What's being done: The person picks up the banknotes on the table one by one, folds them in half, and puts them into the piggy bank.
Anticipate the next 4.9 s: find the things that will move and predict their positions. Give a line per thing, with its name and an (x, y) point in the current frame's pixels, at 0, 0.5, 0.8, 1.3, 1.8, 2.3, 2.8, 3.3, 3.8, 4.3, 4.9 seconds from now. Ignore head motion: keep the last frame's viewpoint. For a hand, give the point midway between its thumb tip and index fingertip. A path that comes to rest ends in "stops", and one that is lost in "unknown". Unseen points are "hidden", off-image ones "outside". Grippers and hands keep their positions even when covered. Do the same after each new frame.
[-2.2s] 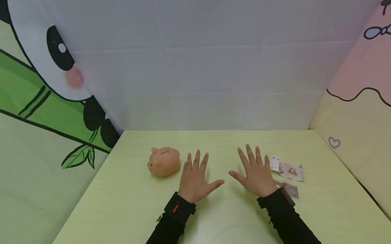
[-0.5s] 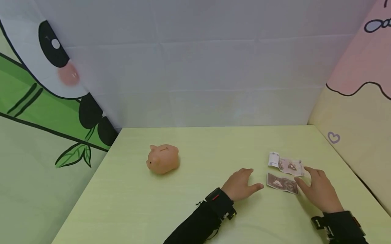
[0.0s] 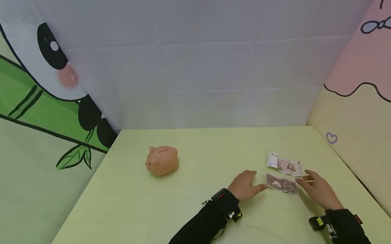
brown banknote: (282, 184) (282, 184) (282, 184) (279, 184) (281, 177) (280, 178) (278, 178) (270, 172) (262, 168) (251, 160) (235, 155)
left hand: (255, 178) (257, 177) (259, 176) (264, 183) (264, 174) (261, 176) (257, 174) (250, 169) (241, 165) (229, 159) (213, 156)
right hand: (294, 173) (293, 175) (294, 177) (291, 181) (286, 175) (285, 176) (281, 175) (276, 173) (269, 168) (258, 163) (244, 157)

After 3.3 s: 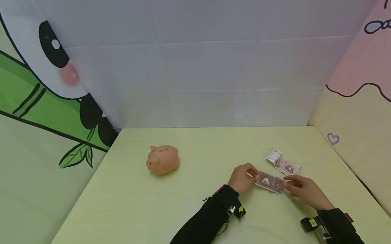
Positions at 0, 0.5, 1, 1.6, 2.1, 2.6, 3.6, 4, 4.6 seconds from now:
brown banknote: (269, 182) (261, 177) (249, 169) (234, 163) (225, 159) (219, 157) (223, 155) stops
left hand: (250, 175) (240, 172) (228, 164) (212, 161) (204, 161) (199, 159) (205, 156) (209, 157) (217, 162)
right hand: (277, 181) (270, 175) (258, 170) (243, 163) (234, 158) (228, 156) (229, 155) (227, 156) (221, 158)

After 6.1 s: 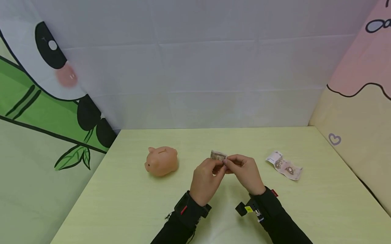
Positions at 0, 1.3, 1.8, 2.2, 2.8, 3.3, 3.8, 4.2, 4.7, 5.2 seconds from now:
left hand: (220, 166) (212, 160) (211, 162) (210, 161) (209, 159) (207, 160) (214, 161) stops

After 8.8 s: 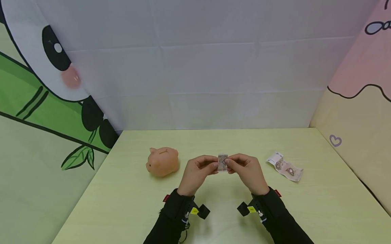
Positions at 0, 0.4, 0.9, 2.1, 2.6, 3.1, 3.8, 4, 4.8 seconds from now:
left hand: (213, 162) (215, 162) (217, 163) (216, 164) (218, 165) (218, 166) (218, 168) (218, 168) (208, 161)

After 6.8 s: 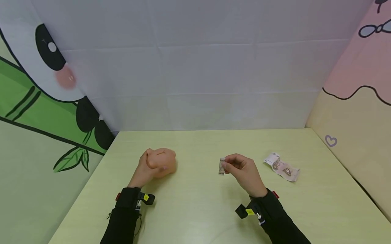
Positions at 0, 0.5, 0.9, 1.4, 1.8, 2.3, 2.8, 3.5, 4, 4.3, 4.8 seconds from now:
pink piggy bank: (161, 163) (165, 164) (170, 165) (180, 169) (187, 172) (197, 176) (206, 180) (215, 183) stops
left hand: (155, 158) (158, 159) (164, 161) (173, 164) (181, 169) (190, 172) (200, 176) (209, 179) stops
right hand: (217, 163) (217, 164) (217, 163) (218, 162) (219, 162) (219, 161) (218, 162) (215, 165) (213, 167) (213, 167) (211, 170)

